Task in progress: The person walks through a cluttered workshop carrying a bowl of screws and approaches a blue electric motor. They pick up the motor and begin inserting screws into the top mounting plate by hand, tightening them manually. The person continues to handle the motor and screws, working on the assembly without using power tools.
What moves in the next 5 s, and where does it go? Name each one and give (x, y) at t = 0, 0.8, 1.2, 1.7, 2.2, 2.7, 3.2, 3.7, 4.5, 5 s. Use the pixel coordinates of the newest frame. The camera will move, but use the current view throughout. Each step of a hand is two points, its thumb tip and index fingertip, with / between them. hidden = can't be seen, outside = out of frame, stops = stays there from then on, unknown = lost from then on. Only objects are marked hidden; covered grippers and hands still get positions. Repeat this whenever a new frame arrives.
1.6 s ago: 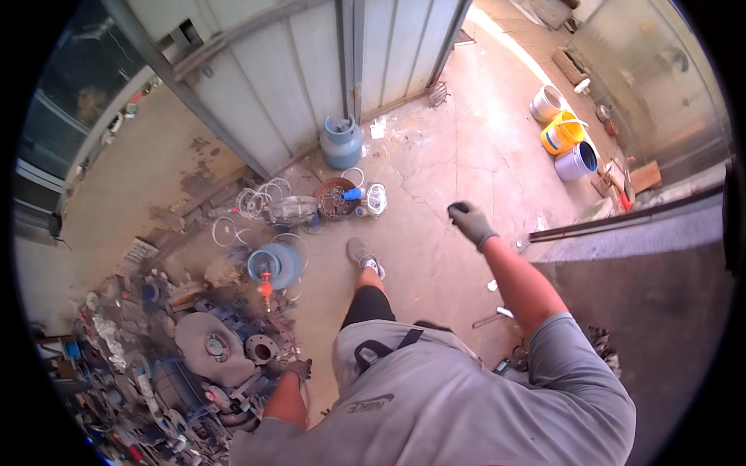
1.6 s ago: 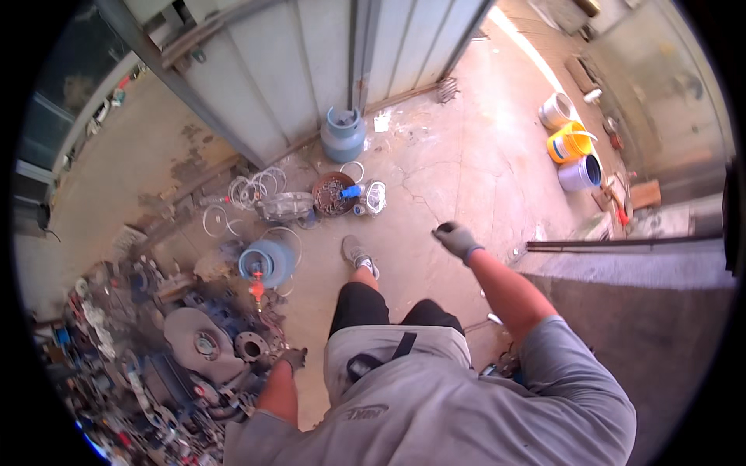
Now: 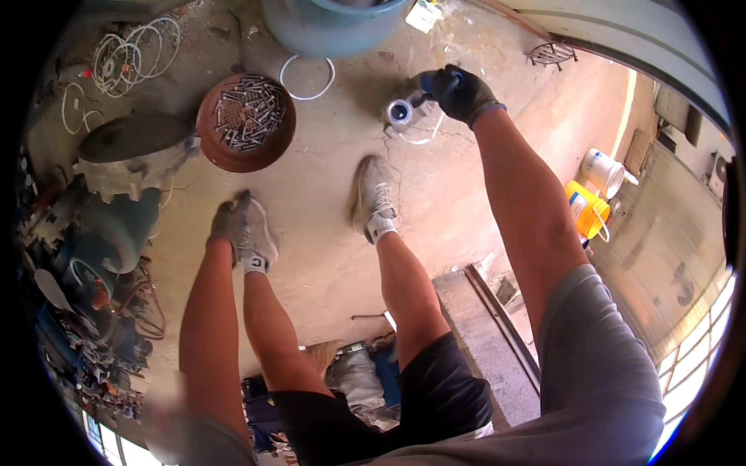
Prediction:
round brown bowl of screws: (246, 122) (272, 130) (301, 208) (260, 356) (215, 445) (240, 442) (255, 436) (208, 450) (185, 441) (168, 434)
left hand: (249, 205)/(243, 213) (267, 173)/(271, 169) (282, 244)/(285, 250) (282, 373)/(287, 365) (250, 451)/(257, 442) (263, 443)/(264, 438) (271, 441)/(271, 438) (220, 452)/(221, 449) (193, 443)/(194, 441) (176, 436)/(176, 434)
right hand: (441, 84)/(440, 81) (396, 73)/(400, 77) (434, 202)/(434, 211) (549, 256)/(545, 253) (351, 355)/(378, 343) (147, 382)/(151, 376) (131, 383)/(126, 375) (175, 435)/(173, 429) (176, 440)/(175, 437) (161, 434)/(157, 433)

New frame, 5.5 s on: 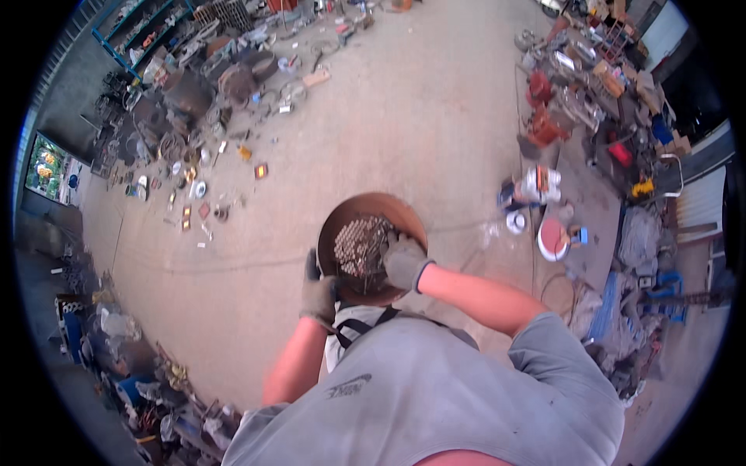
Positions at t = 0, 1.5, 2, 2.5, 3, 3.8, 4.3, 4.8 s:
round brown bowl of screws: (371, 247) outside outside outside outside outside outside outside
left hand: (339, 280)/(315, 249) outside outside outside outside outside outside outside
right hand: (391, 273)/(395, 249) outside outside outside outside outside outside outside

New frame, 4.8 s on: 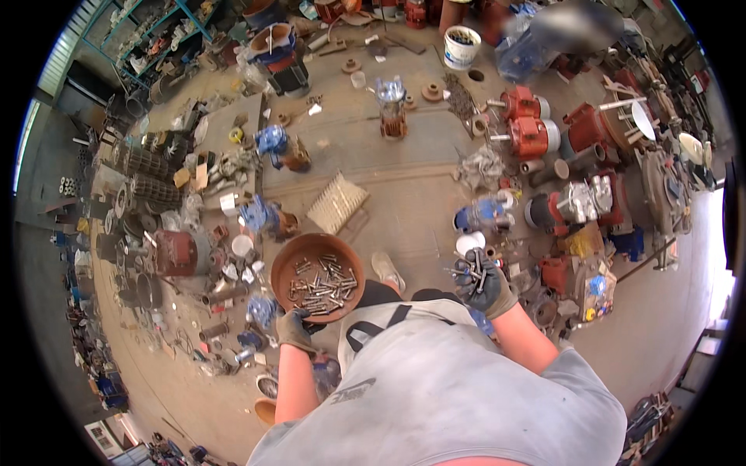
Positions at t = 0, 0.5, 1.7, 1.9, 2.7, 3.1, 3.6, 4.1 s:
round brown bowl of screws: (317, 277) (316, 154) (340, 140) stops
small folding stool with woven seat: (338, 204) (338, 204) (338, 224) (349, 219) (395, 229) hidden hidden hidden
handful of metal screws: (472, 271) (399, 132) (374, 150) (377, 145) (364, 100) (365, 106) (364, 113) (370, 115)
left hand: (304, 312)/(298, 302) (299, 191)/(286, 184) (327, 203)/(322, 209) (345, 198)/(336, 205) (403, 206)/(399, 213) (364, 110)/(377, 110) (359, 116)/(366, 110) (372, 109)/(379, 105)
right hand: (481, 251)/(472, 258) (403, 120)/(394, 123) (378, 144)/(373, 152) (382, 137)/(376, 145) (368, 98)/(363, 98) (365, 96)/(364, 97) (366, 126)/(366, 117) (368, 112)/(368, 107)

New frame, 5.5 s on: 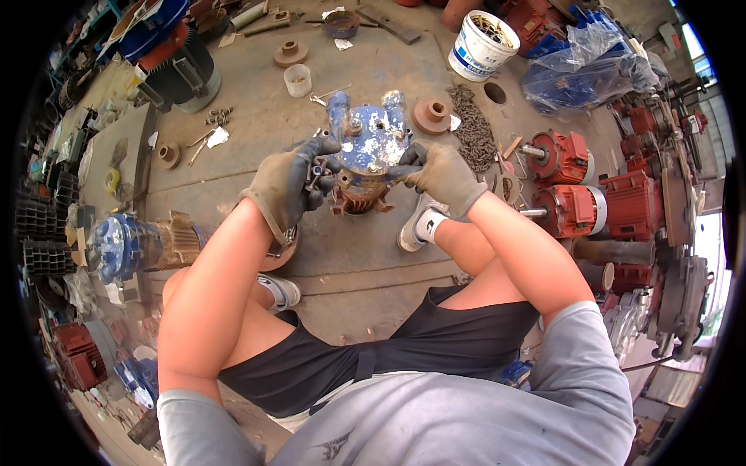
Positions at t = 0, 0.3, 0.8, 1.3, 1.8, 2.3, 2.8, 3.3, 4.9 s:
handful of metal screws: (316, 175) (314, 181) (313, 162) (307, 164) (313, 165) (318, 159) (322, 178) (332, 193) (310, 193)
left hand: (325, 143)/(337, 149) (320, 134)/(327, 164) (316, 115)/(317, 155) (316, 120)/(315, 158) (326, 126)/(323, 156) (329, 133)/(327, 153) (316, 128)/(341, 146) (329, 162)/(345, 168) (317, 154)/(322, 163)
right hand: (399, 177)/(408, 168) (416, 157)/(415, 143) (414, 109)/(414, 108) (411, 144)/(422, 105) (408, 124)/(446, 80) (359, 145)/(363, 122) (331, 176)/(329, 159) (365, 109)/(360, 102) (349, 160)/(355, 149)

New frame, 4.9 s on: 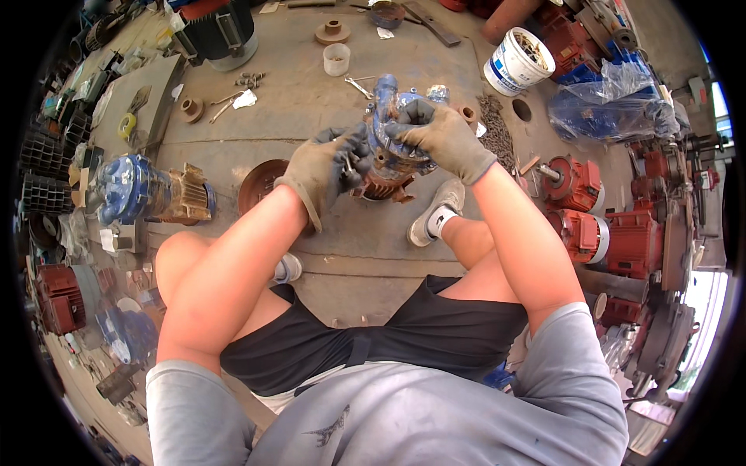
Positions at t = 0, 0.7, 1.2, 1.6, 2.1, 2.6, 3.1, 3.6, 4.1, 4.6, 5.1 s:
handful of metal screws: (347, 163) (365, 157) (373, 170) (343, 190) (309, 166) (278, 209) (161, 227) (123, 228) (114, 234) (105, 227) (105, 233)
left hand: (364, 126)/(365, 137) (382, 158)/(385, 148) (381, 172)/(381, 165) (348, 175)/(350, 172) (310, 143)/(324, 142) (279, 198)/(286, 184) (142, 204)/(156, 206) (122, 221)/(121, 220) (105, 219)/(110, 221) (93, 220)/(96, 213) (92, 227)/(96, 218)
right hand: (391, 140)/(397, 131) (392, 150)/(391, 142) (399, 158)/(398, 140) (407, 165)/(409, 149) (394, 166)/(378, 148) (281, 231)/(277, 223) (144, 210)/(152, 196) (143, 150)/(147, 142) (129, 160)/(131, 141) (92, 196)/(90, 193) (110, 181)/(111, 184)

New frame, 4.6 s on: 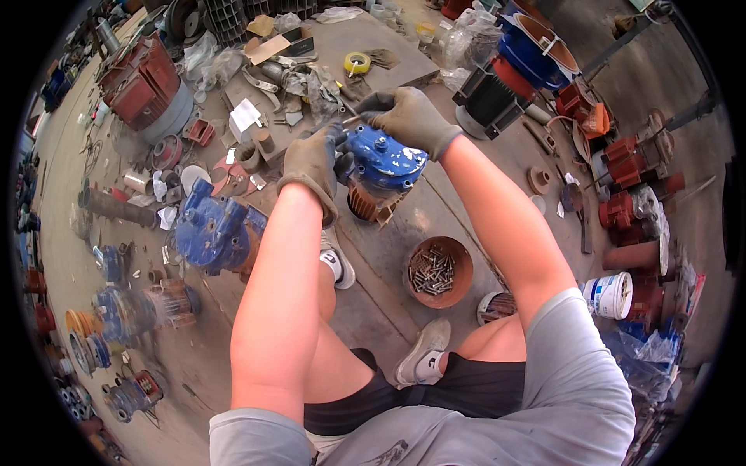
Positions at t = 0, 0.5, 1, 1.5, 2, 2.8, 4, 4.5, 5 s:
handful of metal screws: (340, 151) (332, 154) (348, 157) (352, 164) (346, 167) (348, 174) (428, 227) (420, 212) (352, 141)
left hand: (339, 130)/(345, 127) (331, 133)/(334, 128) (349, 126)/(362, 121) (348, 136)/(356, 136) (351, 143)/(349, 141) (360, 155)/(357, 148) (432, 201)/(447, 192) (426, 186)/(428, 177) (341, 117)/(350, 105)
right hand: (372, 119)/(366, 110) (372, 119)/(362, 117) (360, 148)/(344, 121) (422, 90)/(421, 91) (407, 108)/(403, 106) (449, 254)/(445, 253) (439, 259)/(462, 219) (446, 243)/(437, 212) (419, 180)/(424, 164)

